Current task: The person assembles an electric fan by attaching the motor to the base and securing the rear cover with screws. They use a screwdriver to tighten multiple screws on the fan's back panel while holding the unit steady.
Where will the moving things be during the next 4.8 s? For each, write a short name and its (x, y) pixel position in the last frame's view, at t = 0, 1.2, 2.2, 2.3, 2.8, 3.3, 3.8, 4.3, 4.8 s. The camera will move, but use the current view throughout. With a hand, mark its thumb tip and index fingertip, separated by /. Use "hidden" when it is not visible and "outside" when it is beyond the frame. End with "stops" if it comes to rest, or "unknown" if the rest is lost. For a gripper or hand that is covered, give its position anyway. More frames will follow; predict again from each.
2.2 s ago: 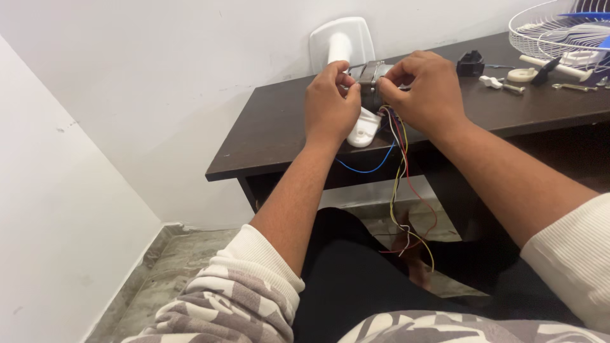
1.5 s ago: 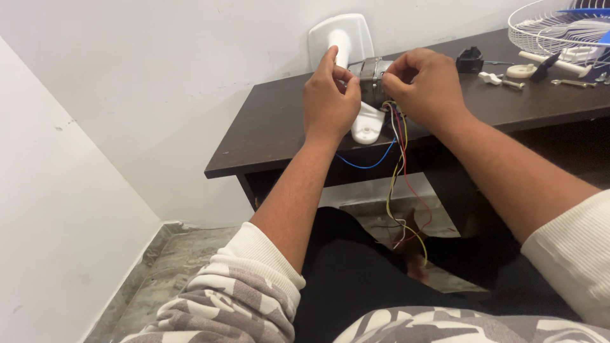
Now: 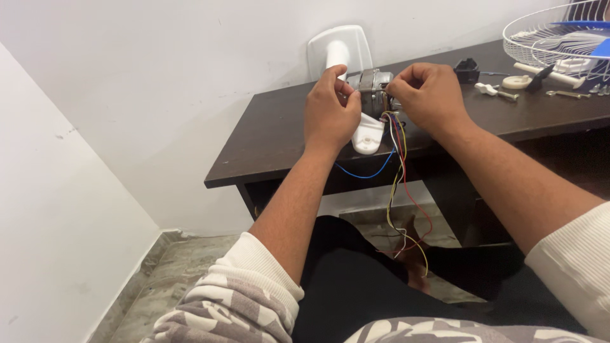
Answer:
long metal bolt: hidden hidden (562, 68) (583, 76) (565, 90) (566, 85) (567, 86) (573, 95) (573, 95)
left hand: (355, 94)/(344, 68) (354, 95)/(347, 75) (329, 79)/(320, 64) (310, 62)/(299, 45) (281, 51)/(266, 35) (282, 54)/(264, 36) (299, 55)/(275, 35) (360, 93)/(319, 46) (390, 125)/(341, 70)
right hand: (393, 84)/(397, 90) (442, 62)/(444, 65) (581, 76)/(588, 71) (602, 80)/(607, 75) (579, 94)/(588, 87) (582, 81)/(586, 78) (584, 84)/(585, 79) (588, 77)/(582, 75) (413, 41)/(401, 43)

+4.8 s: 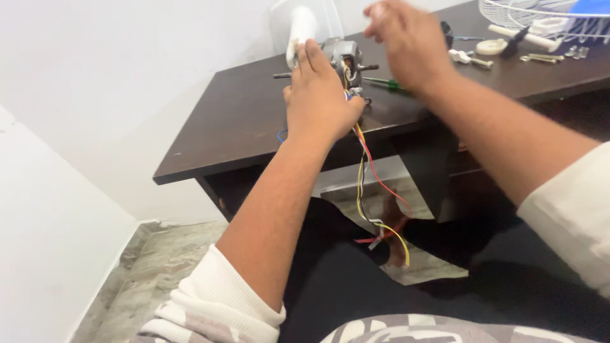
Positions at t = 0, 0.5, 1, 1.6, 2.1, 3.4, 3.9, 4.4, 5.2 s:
metal fan motor with white bracket and wires: (338, 65) (338, 67) (334, 67) (330, 76) (332, 74) (332, 75) (331, 69) (332, 71) (335, 71)
left hand: (359, 102)/(304, 43) (321, 85)/(312, 45) (348, 85)/(330, 58) (392, 152)/(354, 89) (395, 150)/(357, 82) (307, 43)/(286, 43) (314, 51)/(315, 73) (314, 51)/(323, 69) (313, 50)/(316, 66)
right hand: (378, 7)/(367, 10) (341, 99)/(338, 37) (345, 95)/(335, 42) (342, 95)/(335, 41) (358, 90)/(358, 28) (320, 98)/(339, 43) (318, 87)/(342, 37) (319, 89)/(344, 39) (324, 94)/(353, 43)

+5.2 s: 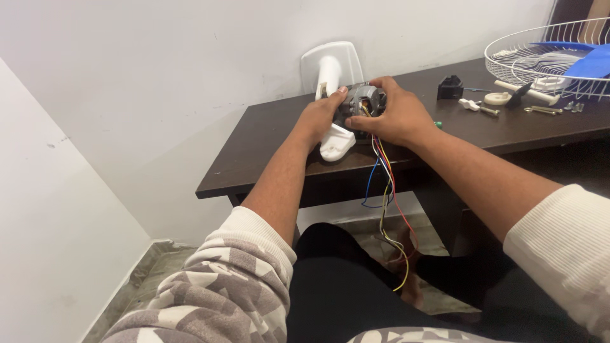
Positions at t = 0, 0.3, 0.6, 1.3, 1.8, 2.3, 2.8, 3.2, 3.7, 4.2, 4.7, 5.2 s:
left hand: (342, 89)/(342, 101) (341, 89)/(342, 102) (341, 89)/(341, 102) (343, 89)/(342, 102) (344, 89)/(344, 102) (346, 93)/(339, 103) (338, 95)/(326, 106) (334, 100)/(324, 107) (333, 93)/(322, 113) (314, 87)/(308, 109) (361, 107)/(343, 90) (362, 116)/(349, 86)
right hand: (351, 127)/(378, 84) (352, 126)/(377, 86) (355, 125)/(379, 88) (358, 125)/(382, 87) (362, 124)/(384, 86) (360, 123)/(386, 86) (365, 122)/(386, 83) (357, 122)/(381, 80) (363, 119)/(379, 79) (374, 112)/(383, 82) (378, 115)/(383, 83) (381, 102)/(377, 83)

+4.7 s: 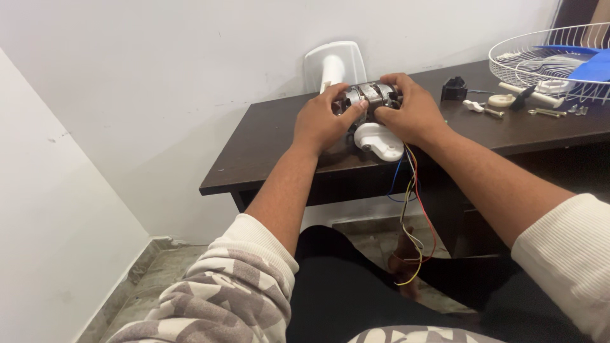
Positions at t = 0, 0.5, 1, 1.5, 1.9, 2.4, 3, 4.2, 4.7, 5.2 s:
green-handled screwdriver: (444, 123) (444, 123) (444, 123) (444, 123) (444, 123) (414, 120) (448, 88) (424, 99) (433, 94) (431, 94)
left hand: (365, 106)/(346, 88) (365, 115)/(353, 84) (366, 112)/(341, 71) (365, 112)/(342, 85) (361, 112)/(342, 86) (361, 112)/(344, 88) (360, 112)/(340, 85) (367, 118)/(350, 87) (367, 117)/(351, 86) (367, 117)/(356, 86)
right hand: (382, 114)/(387, 82) (385, 100)/(381, 81) (419, 80)/(407, 82) (419, 82)/(408, 87) (425, 103)/(412, 98) (418, 118)/(423, 120) (440, 84)/(440, 85) (417, 94)/(413, 98) (427, 90)/(421, 88) (426, 92)/(417, 92)

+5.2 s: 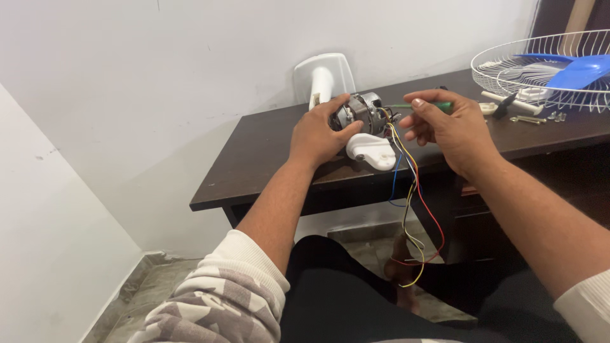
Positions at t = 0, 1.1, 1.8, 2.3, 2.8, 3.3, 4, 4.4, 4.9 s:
metal fan motor with white bracket and wires: (360, 114) (368, 110) (369, 98) stops
white fan base with grey underside: (322, 79) (322, 79) (326, 75) (322, 75) (315, 77) (311, 76) (298, 79) (281, 65) (240, 73)
green-handled screwdriver: (419, 106) (440, 102) (432, 92) (422, 95) (419, 108) (414, 114) (406, 103) (410, 107) (403, 111)
left hand: (359, 127)/(347, 98) (368, 118)/(350, 94) (330, 94)/(320, 79) (322, 101)/(308, 86) (312, 102)/(303, 94) (311, 104)/(285, 92) (295, 97)/(284, 100) (273, 81)/(266, 92) (202, 116)/(213, 125)
right hand: (416, 103)/(407, 102) (427, 101)/(420, 94) (423, 109)/(417, 100) (418, 110)/(407, 108) (404, 126)/(400, 116) (398, 132)/(397, 122) (400, 120)/(394, 117) (398, 123)/(394, 117) (386, 133)/(390, 112)

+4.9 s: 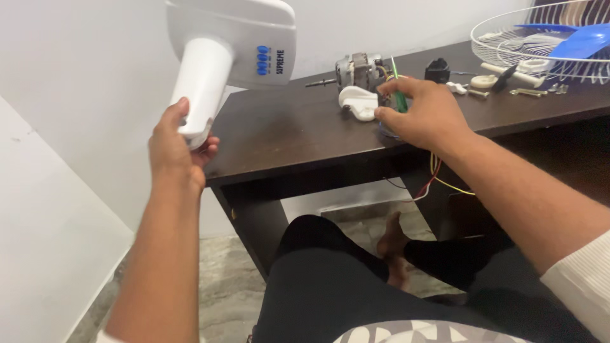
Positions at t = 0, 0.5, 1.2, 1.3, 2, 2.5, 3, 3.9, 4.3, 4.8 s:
metal fan motor with white bracket and wires: (359, 74) (347, 75) (367, 63) stops
white fan base with grey underside: (221, 52) (229, 71) (306, 63) (310, 60) (318, 64) (313, 64) (310, 60) (312, 57) stops
green-handled screwdriver: (399, 91) (345, 80) (360, 94) (363, 93) (386, 85) (343, 98) (342, 122) stops
left hand: (181, 101)/(195, 111) (168, 126)/(184, 131) (223, 106)/(221, 94) (234, 99)/(226, 90) (316, 75)/(318, 82) (310, 80)/(304, 85) (309, 83)/(306, 84) (312, 84)/(308, 82) stops
right hand: (381, 116)/(385, 93) (347, 106)/(336, 85) (353, 73)/(350, 84) (350, 76)/(357, 81) (358, 90)/(380, 80) (352, 101)/(350, 96) (350, 114)/(347, 126) (348, 112)/(346, 128) stops

